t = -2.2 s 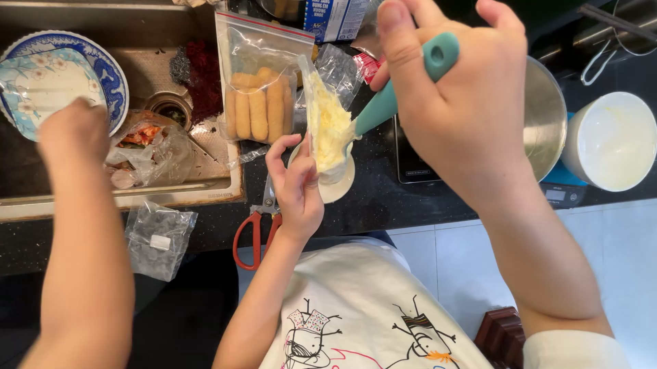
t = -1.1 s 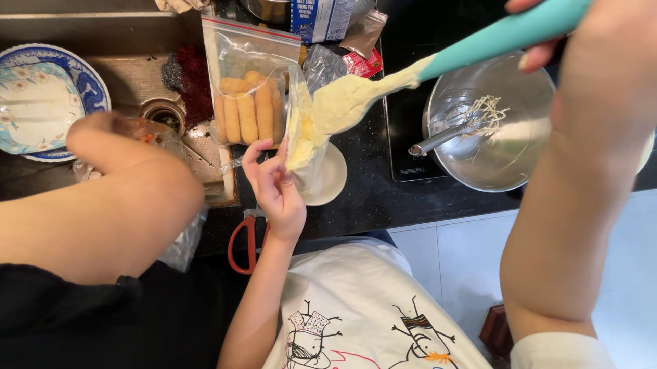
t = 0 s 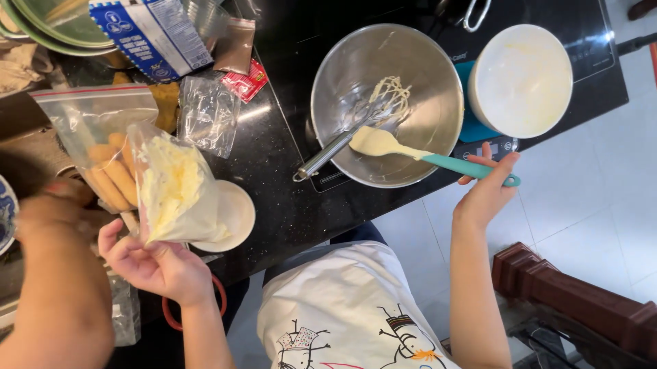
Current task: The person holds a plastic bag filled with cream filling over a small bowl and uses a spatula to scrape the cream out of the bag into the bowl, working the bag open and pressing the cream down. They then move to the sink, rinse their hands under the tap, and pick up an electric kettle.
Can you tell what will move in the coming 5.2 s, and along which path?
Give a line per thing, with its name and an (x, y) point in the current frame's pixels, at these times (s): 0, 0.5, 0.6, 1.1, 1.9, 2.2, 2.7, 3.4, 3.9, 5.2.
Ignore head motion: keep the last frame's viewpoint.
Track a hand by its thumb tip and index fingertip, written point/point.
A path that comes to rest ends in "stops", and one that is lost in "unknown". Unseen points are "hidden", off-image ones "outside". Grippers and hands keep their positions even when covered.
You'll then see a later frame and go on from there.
clear piping bag of cream: (177, 187) (174, 192) (175, 189) (185, 189) (243, 191) (241, 195) (247, 197) (243, 202) (240, 212) (248, 211)
metal whisk: (354, 128) (354, 128) (354, 128) (354, 128) (354, 128) (354, 128) (365, 131) (355, 153) stops
left hand: (155, 235)/(148, 246) (149, 238)/(145, 245) (148, 240)/(145, 244) (153, 235)/(152, 240) (196, 232)/(195, 236) (200, 233)/(198, 236) (201, 234)/(199, 235) (193, 237)/(194, 238) (168, 246)/(171, 250) (198, 242)/(190, 233)
right hand: (521, 156)/(477, 166) (484, 208)/(471, 204) (385, 234)/(383, 224) (252, 212)/(260, 216) (299, 198)/(292, 185) (289, 186)/(297, 179) (304, 190)/(296, 177) (280, 175)/(282, 169) (308, 207)/(301, 201) (295, 236)/(292, 238)

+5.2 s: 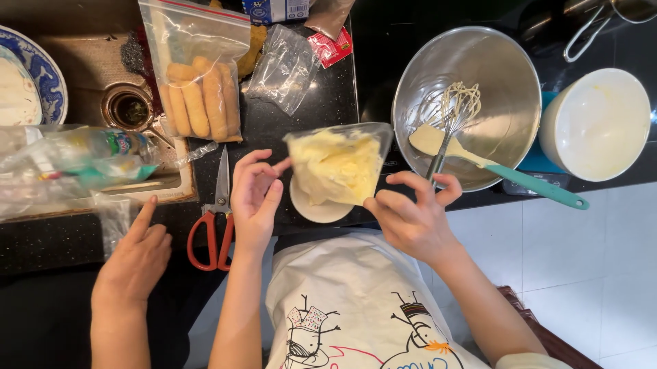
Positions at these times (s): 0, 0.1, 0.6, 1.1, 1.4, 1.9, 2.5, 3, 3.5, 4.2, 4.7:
clear piping bag of cream: (337, 167) (353, 165) (365, 176) (376, 190) (381, 193) (381, 199) (376, 195) (357, 204) (354, 201) (366, 191) (372, 196)
left hand: (280, 182)/(274, 171) (280, 185)/(267, 170) (343, 180)/(330, 184) (361, 179)/(347, 179) (354, 182)/(352, 177) (353, 181)/(351, 176) (321, 197)/(324, 192) (298, 200)/(307, 194) (301, 200)/(307, 196) (316, 199)/(318, 197) (318, 203)/(316, 201)
right hand: (372, 205)/(371, 206) (372, 208)/(368, 208) (362, 217)/(363, 222) (361, 231)/(359, 235) (363, 234)/(359, 236) (361, 239)/(357, 240) (377, 237)/(384, 262) (332, 274)/(397, 266) (320, 235)/(359, 164) (332, 209)/(369, 151) (333, 210)/(376, 149)

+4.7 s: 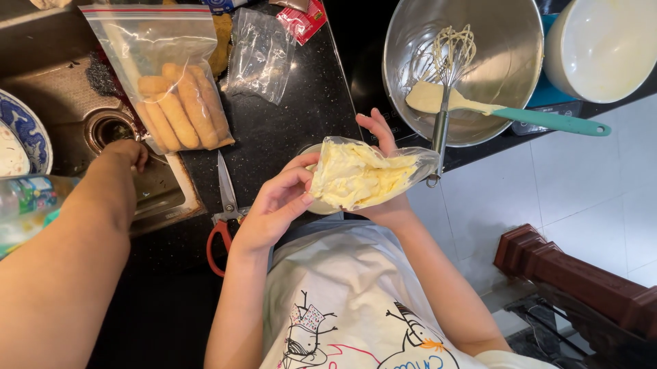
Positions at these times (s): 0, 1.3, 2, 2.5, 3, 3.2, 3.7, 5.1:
clear piping bag of cream: (365, 175) (372, 173) (373, 176) (368, 181) (364, 163) (364, 164) (371, 166) (414, 216)
left hand: (312, 197)/(310, 196) (324, 194)/(327, 193) (326, 194)/(324, 196) (322, 198)/(319, 201) (322, 179)/(321, 177) (282, 158)/(292, 143) (277, 166)/(278, 140) (323, 174)/(311, 181)
right hand: (330, 200)/(358, 125) (333, 185)/(353, 126) (335, 181)/(356, 125) (333, 186)/(360, 129) (335, 176)/(363, 122) (336, 184)/(362, 126) (350, 204)/(368, 128) (419, 194)/(413, 149)

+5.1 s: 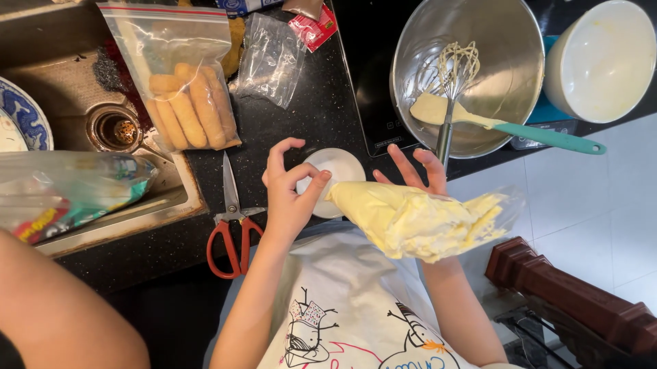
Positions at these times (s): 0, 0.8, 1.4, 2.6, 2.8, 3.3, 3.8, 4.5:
clear piping bag of cream: (419, 219) (442, 219) (427, 225) (421, 222) (410, 205) (383, 185) (380, 178) (364, 162)
left hand: (330, 176)/(318, 183) (319, 171)/(308, 151) (391, 229)/(389, 176) (378, 219)/(384, 188) (379, 226)/(377, 167) (323, 185)/(323, 181) (327, 183)/(327, 181) (310, 176)/(320, 173)
right hand: (426, 198)/(421, 154) (465, 208)/(460, 188) (423, 207)/(421, 214) (416, 197)/(409, 175) (401, 192)/(390, 141) (372, 178)/(366, 131) (352, 187)/(363, 125) (382, 208)/(387, 145)

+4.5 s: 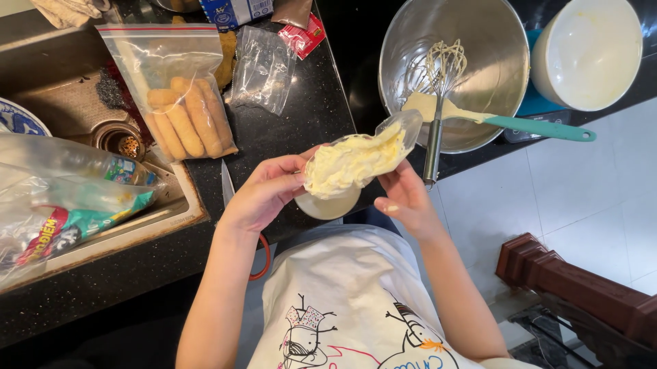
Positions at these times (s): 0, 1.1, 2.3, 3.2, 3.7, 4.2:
clear piping bag of cream: (356, 162) (349, 170) (350, 171) (340, 163) (350, 158) (361, 158)
teal-handled spatula: (495, 120) (495, 120) (495, 120) (544, 121) (572, 169) (509, 103)
left hand: (303, 177)/(313, 174) (286, 186)/(295, 183) (288, 194)/(298, 191) (290, 204)/(297, 195) (304, 198)/(312, 192) (321, 193)/(331, 182)
right hand: (375, 206)/(379, 145) (407, 172)/(401, 169) (425, 172)/(426, 165) (631, 102)/(589, 114) outside (639, 27)/(584, 69)

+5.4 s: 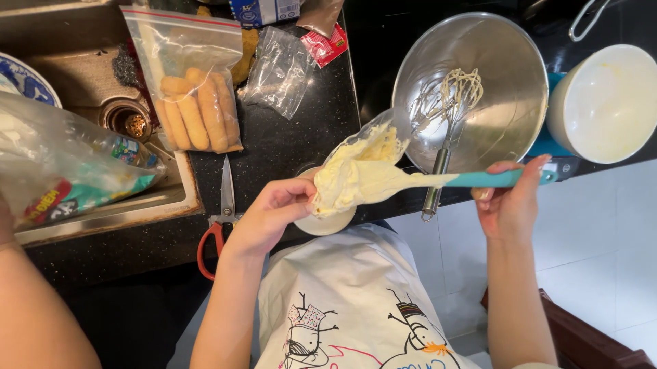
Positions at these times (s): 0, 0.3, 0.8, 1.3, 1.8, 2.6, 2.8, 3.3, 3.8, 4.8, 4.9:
clear piping bag of cream: (354, 169) (368, 176) (377, 204) (364, 206) (335, 205) (333, 194) (336, 194) (329, 207) (345, 190) (358, 199) (360, 202)
teal-handled spatula: (452, 180) (444, 204) (429, 217) (509, 204) (496, 174) (420, 162) stops
left hand: (313, 210)/(319, 201) (321, 220)/(325, 217) (329, 225)/(339, 221) (308, 224)/(315, 224) (270, 234)/(283, 229) (268, 229)/(281, 223) (268, 231)/(280, 227) (264, 210)/(276, 208) (258, 199)/(254, 195) (283, 199)/(269, 176) (281, 185)/(272, 165)
right hand: (550, 161)/(500, 177) (526, 197)/(483, 204) (491, 216)/(460, 217) (579, 237)/(546, 231) (546, 204)/(516, 187) (425, 311)/(426, 288) (423, 244)/(422, 213) (404, 198)/(400, 195) (406, 228)/(400, 228) (388, 242)/(386, 235) (391, 248)/(388, 243)

